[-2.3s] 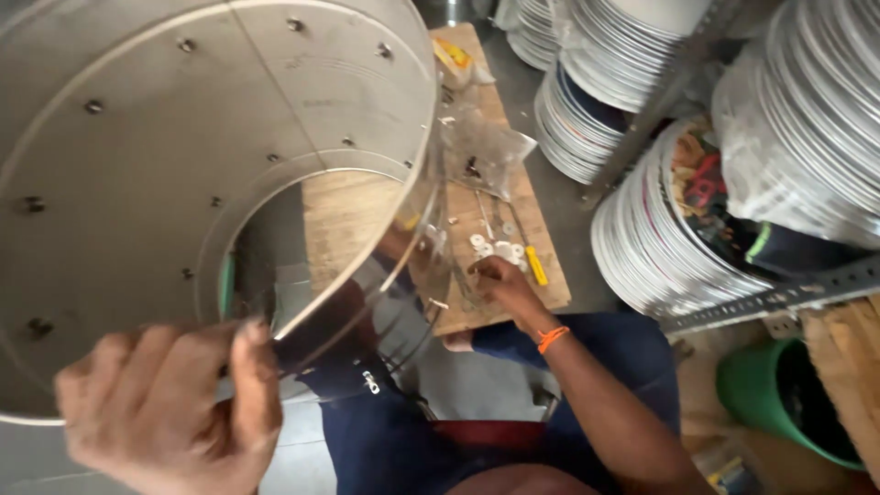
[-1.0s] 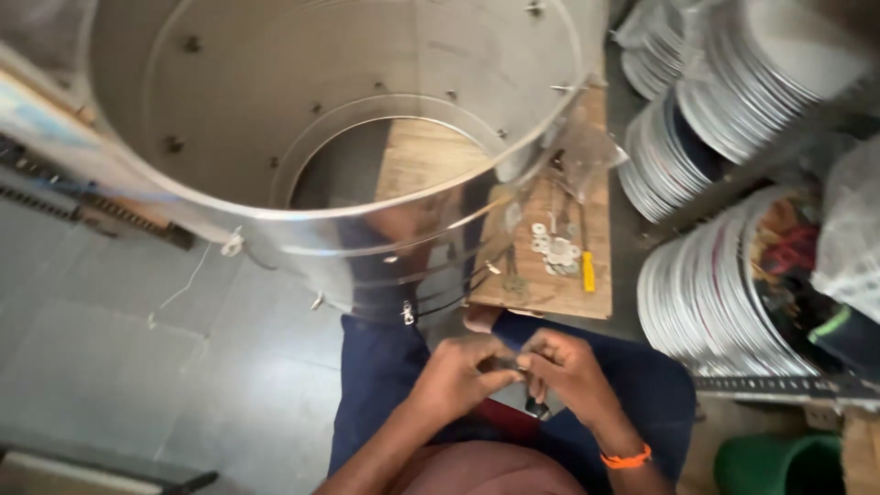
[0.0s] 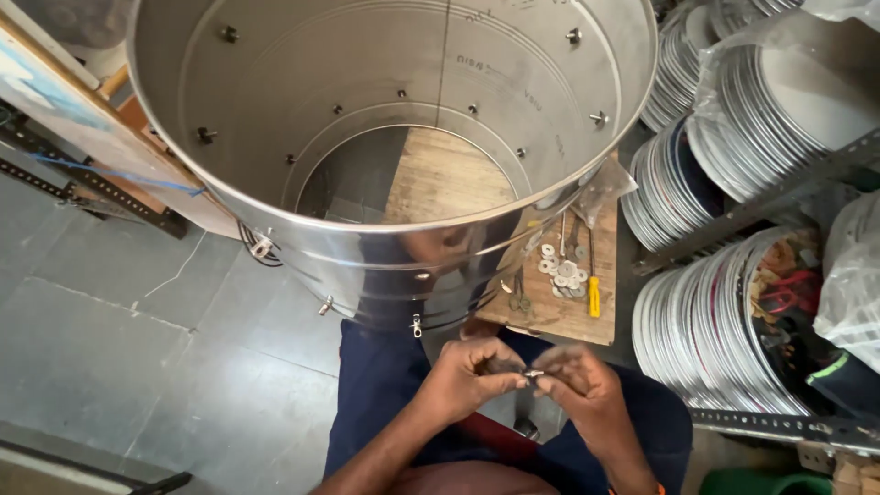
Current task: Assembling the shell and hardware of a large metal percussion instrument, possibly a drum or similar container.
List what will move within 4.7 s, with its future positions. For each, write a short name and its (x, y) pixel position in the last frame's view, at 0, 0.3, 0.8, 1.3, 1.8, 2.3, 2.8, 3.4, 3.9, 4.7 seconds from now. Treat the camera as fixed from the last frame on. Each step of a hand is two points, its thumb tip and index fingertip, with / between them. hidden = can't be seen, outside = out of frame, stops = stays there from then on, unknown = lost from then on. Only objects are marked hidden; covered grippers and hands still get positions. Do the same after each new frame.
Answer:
metal lug bolt: (535, 374) (532, 374) (534, 368) (533, 375) (534, 378) (536, 373) (529, 375) (532, 377) (531, 378) (578, 317)
left hand: (523, 384)/(519, 373) (525, 380)/(519, 372) (524, 374)/(519, 369) (522, 383)/(520, 374) (522, 385)/(521, 378) (516, 380)/(516, 373) (516, 381)/(517, 373) (515, 379)/(516, 376) (511, 374)/(513, 373) (492, 362)/(502, 369)
right hand: (541, 377)/(539, 366) (538, 376)/(534, 370) (534, 381)/(534, 362) (543, 378)/(537, 366) (535, 383)/(532, 386) (539, 380)/(537, 366) (534, 383)/(531, 366) (530, 385)/(529, 383) (533, 384)/(533, 372) (579, 318)/(567, 313)

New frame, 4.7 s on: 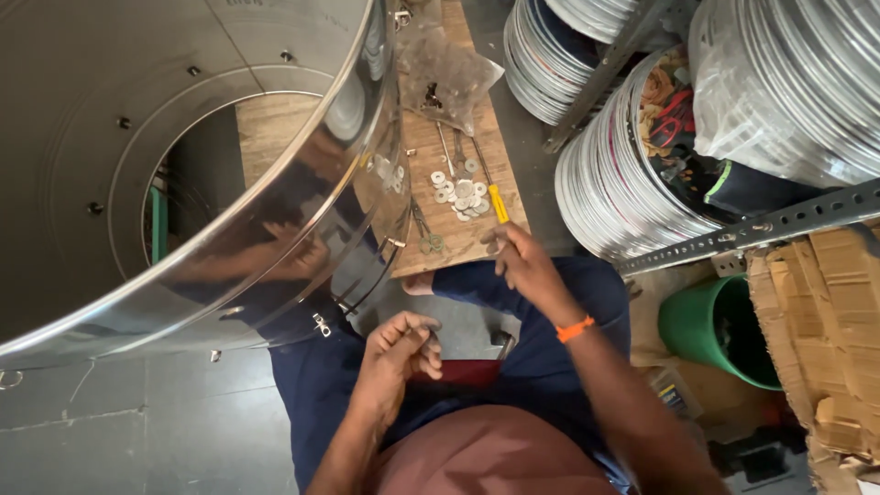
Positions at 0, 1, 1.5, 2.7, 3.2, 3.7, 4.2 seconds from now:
metal lug bolt: (495, 243) hidden hidden hidden hidden (476, 307) (480, 303)
white round washer: hidden hidden (466, 181) (488, 279) (483, 277) (446, 300) (445, 296)
left hand: (422, 327)/(434, 329) (419, 334)/(426, 344) (427, 311)/(433, 320) (435, 265)/(420, 232) (466, 273)/(471, 288) (441, 303)/(442, 313) (438, 302)/(438, 309)
right hand: (496, 244)/(485, 243) (449, 171)/(451, 166) (471, 183)/(469, 182) (496, 274)/(494, 281) (496, 276)/(495, 279) (469, 313)/(463, 294) (487, 315)/(475, 305)

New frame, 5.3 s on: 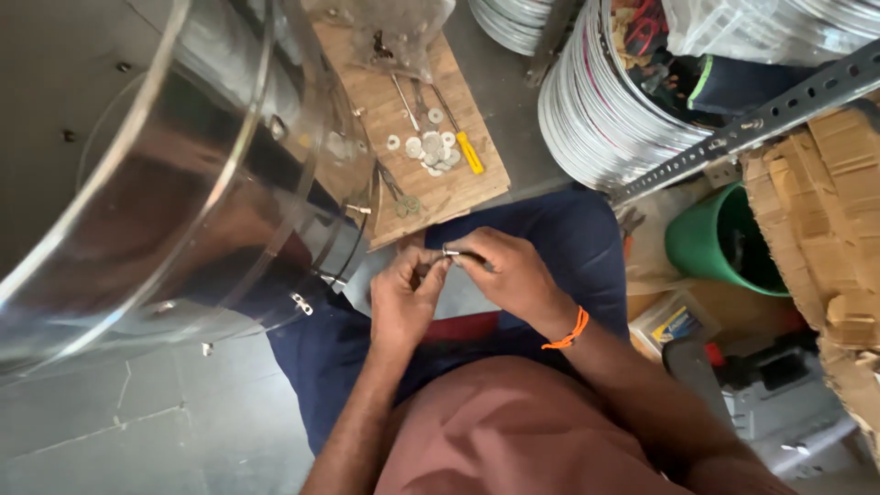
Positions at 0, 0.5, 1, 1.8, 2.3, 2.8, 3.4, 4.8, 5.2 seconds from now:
large steel drum shell: (151, 165) (151, 165) (151, 165) (151, 165) (151, 165) (129, 147) (136, 141) (143, 158) (137, 156)
metal lug bolt: (455, 253) (351, 156) (321, 130) (435, 129) hidden hidden (432, 193) stops
small green-handled scissors: (399, 194) (399, 194) (399, 194) (399, 194) (399, 194) (412, 161) (429, 120) (343, 152) (317, 159)
white round washer: (445, 253) (346, 154) (321, 130) (432, 129) hidden hidden (431, 193) stops
left hand: (442, 261)/(438, 263) (387, 329)/(384, 311) (385, 332)/(389, 318) (381, 341)/(390, 329) (287, 404)/(285, 400) (2, 206)/outside (116, 187)/(64, 242) (190, 180)/(137, 220) (210, 164)/(141, 201)
right hand: (459, 256)/(455, 243) (378, 168)/(375, 153) (340, 140)/(334, 121) (439, 141)/(442, 134) (402, 242)/(400, 199) (399, 209)/(397, 179) (442, 144)/(441, 146) (357, 162)/(348, 139) (367, 216)/(349, 141)

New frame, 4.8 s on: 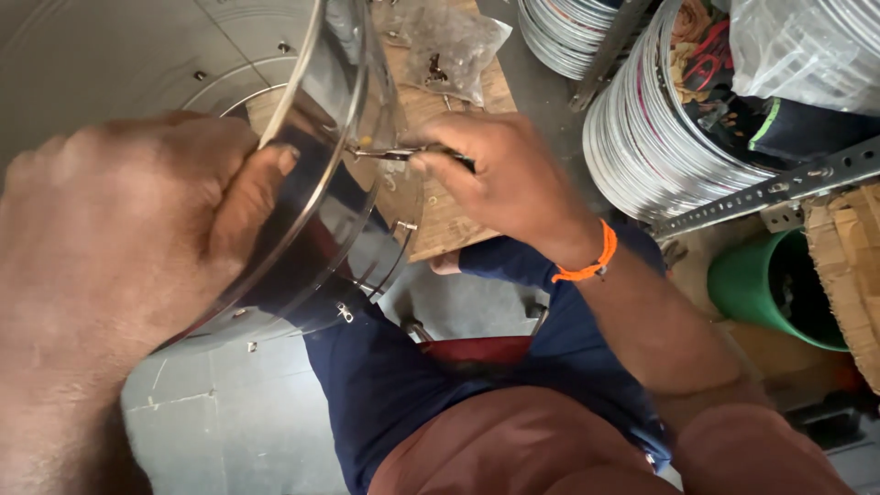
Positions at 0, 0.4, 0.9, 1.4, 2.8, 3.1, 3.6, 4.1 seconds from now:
large steel drum shell: (206, 151) (200, 148) (187, 150) (168, 158) (186, 149) (185, 156) (192, 157) (182, 158)
small green-handled scissors: (406, 154) (366, 156) (355, 166) (361, 178) (353, 173) (363, 241) (318, 178) (351, 209)
left hand: (270, 173)/(217, 207) (293, 158)/(227, 189) (291, 148)/(230, 175) (293, 159)/(246, 189) (302, 135)/(249, 165) (305, 140)/(249, 181) (301, 152)/(246, 185) (295, 138)/(244, 178)
right hand: (417, 164)/(409, 142) (420, 216)/(410, 143) (424, 142)/(429, 120) (413, 160)/(406, 173) (409, 174)/(427, 175) (398, 185)/(379, 193) (403, 185)/(421, 168) (408, 192)/(388, 179)

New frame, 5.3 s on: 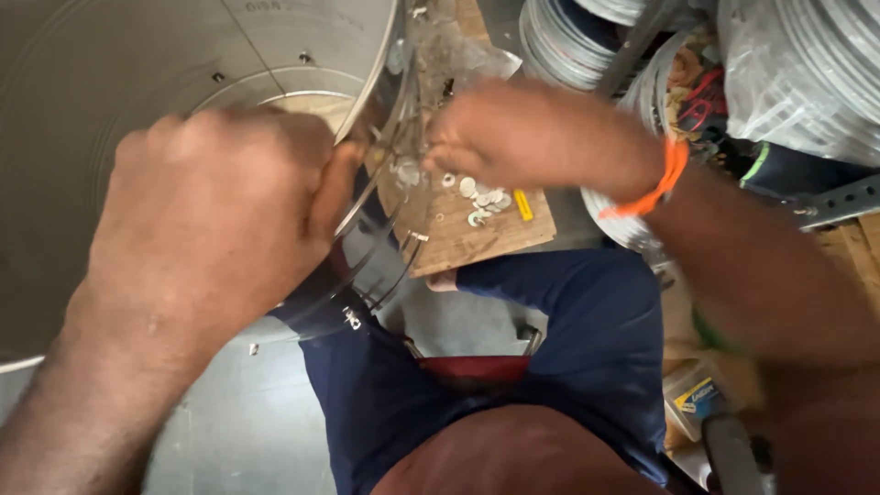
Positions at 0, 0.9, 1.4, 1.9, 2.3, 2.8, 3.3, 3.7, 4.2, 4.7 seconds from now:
large steel drum shell: (223, 154) (245, 135) (239, 144) (238, 142) (241, 143) (247, 150) (229, 151) (269, 145) stops
small green-handled scissors: (419, 151) (420, 167) (416, 164) (436, 177) (430, 179) (432, 189) (433, 198) (424, 228) (398, 219) (453, 201)
left hand: (344, 162)/(290, 185) (343, 154)/(284, 183) (351, 146)/(294, 171) (340, 155)/(282, 184) (339, 156)/(280, 189) (352, 155)/(295, 187) (336, 153)/(271, 182) (342, 149)/(286, 187) (351, 156)/(290, 189) (338, 154)/(277, 187)
right hand: (422, 162)/(449, 156) (461, 189)/(427, 152) (465, 210)/(433, 166) (439, 200)/(440, 177) (440, 205)/(452, 161) (443, 184)/(440, 169) (427, 225)/(420, 170) (425, 208)/(394, 218) (385, 215)/(365, 210) (471, 226)/(480, 237)

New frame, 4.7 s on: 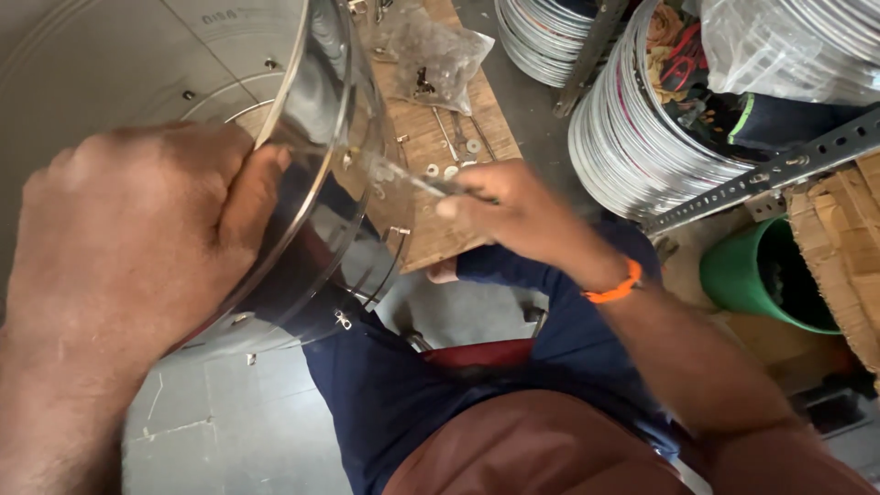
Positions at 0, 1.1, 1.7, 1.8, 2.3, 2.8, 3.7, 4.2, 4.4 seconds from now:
large steel drum shell: (195, 158) (204, 153) (198, 155) (198, 160) (176, 158) stops
metal lug bolt: (464, 201) (464, 201) (464, 201) (464, 201) (466, 189) (467, 183) (371, 159) (348, 146) (343, 144)
small green-handled scissors: (429, 186) (368, 153) (429, 148) (465, 132) (429, 192) (440, 202) hidden hidden hidden
white round washer: (462, 202) (462, 202) (462, 202) (462, 202) (465, 189) (467, 182) (372, 159) (342, 147) (339, 145)
left hand: (274, 156)/(220, 199) (258, 161)/(214, 220) (248, 154)/(209, 189) (252, 146)/(214, 190) (104, 128)/(173, 99) (153, 102)/(182, 80) (260, 117)/(281, 92) (315, 158)/(334, 137) (330, 163)/(340, 134)
right hand: (446, 209)/(459, 219) (400, 165)/(388, 144) (454, 168)/(429, 131) (500, 166)/(489, 126) (438, 261)/(428, 192) (476, 205)/(463, 197) (374, 173)/(373, 137) (367, 168)/(373, 144) (363, 163)/(365, 146)

